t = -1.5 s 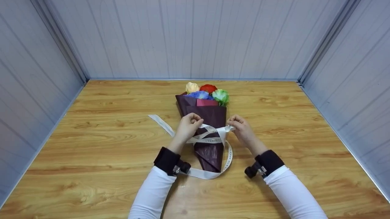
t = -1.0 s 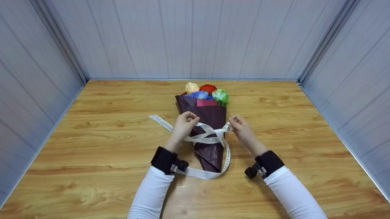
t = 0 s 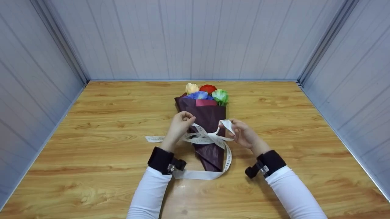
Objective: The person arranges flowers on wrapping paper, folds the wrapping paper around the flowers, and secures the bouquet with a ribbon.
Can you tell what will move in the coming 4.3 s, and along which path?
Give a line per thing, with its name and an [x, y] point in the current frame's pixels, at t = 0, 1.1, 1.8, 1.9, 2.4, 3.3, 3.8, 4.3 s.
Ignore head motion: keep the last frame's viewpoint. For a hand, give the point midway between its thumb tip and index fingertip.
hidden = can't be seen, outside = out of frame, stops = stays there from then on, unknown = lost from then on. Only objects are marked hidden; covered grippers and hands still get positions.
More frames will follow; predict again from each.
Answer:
white printed ribbon: [212, 136] [211, 128] [213, 132] [214, 133] [213, 130] [212, 130] [213, 130] hidden
left hand: [192, 118] [181, 114] [173, 112] [172, 112] [157, 104] stops
right hand: [224, 126] [244, 117] [251, 112] [250, 111] [254, 112] [256, 110] [260, 102] unknown

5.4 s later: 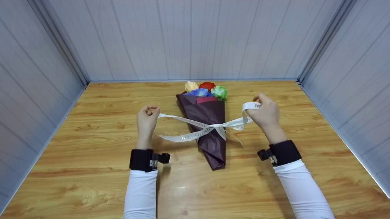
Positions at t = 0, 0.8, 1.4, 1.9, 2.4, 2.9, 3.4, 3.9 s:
white printed ribbon: [216, 127] [211, 131] [214, 131] [214, 130] [210, 134] [212, 136] stops
left hand: [156, 107] [158, 106] [149, 98] [168, 118] [196, 133] [194, 137] [179, 139] [175, 141]
right hand: [250, 104] [247, 104] [256, 106] [235, 115] [219, 129] [223, 135] [233, 136] [240, 135]

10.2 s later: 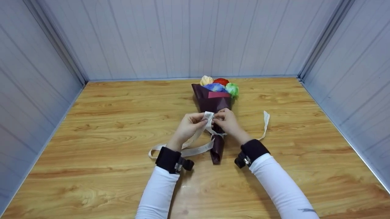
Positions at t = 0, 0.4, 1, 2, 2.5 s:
right hand: [212, 118] [210, 119] [217, 108] [212, 116] unknown

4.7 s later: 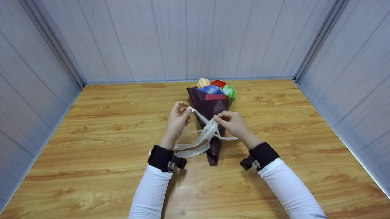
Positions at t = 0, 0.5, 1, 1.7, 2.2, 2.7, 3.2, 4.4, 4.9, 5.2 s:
left hand: [189, 108] [189, 105] [190, 107] [227, 151] [231, 168] unknown
right hand: [213, 118] [213, 119] [213, 119] [213, 117] [214, 115] [215, 116] [212, 116] [202, 150] [213, 135] [214, 132]

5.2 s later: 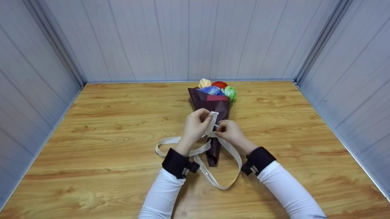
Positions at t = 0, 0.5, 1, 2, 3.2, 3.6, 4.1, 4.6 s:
white printed ribbon: [211, 134] [212, 134] [212, 133] [212, 130] [215, 127] stops
left hand: [210, 115] [210, 115] [211, 116] [209, 115] [194, 114] [192, 117] [190, 119] [188, 120]
right hand: [216, 132] [214, 129] [215, 127] [215, 121] [225, 124] [226, 120] [228, 119] [231, 121]

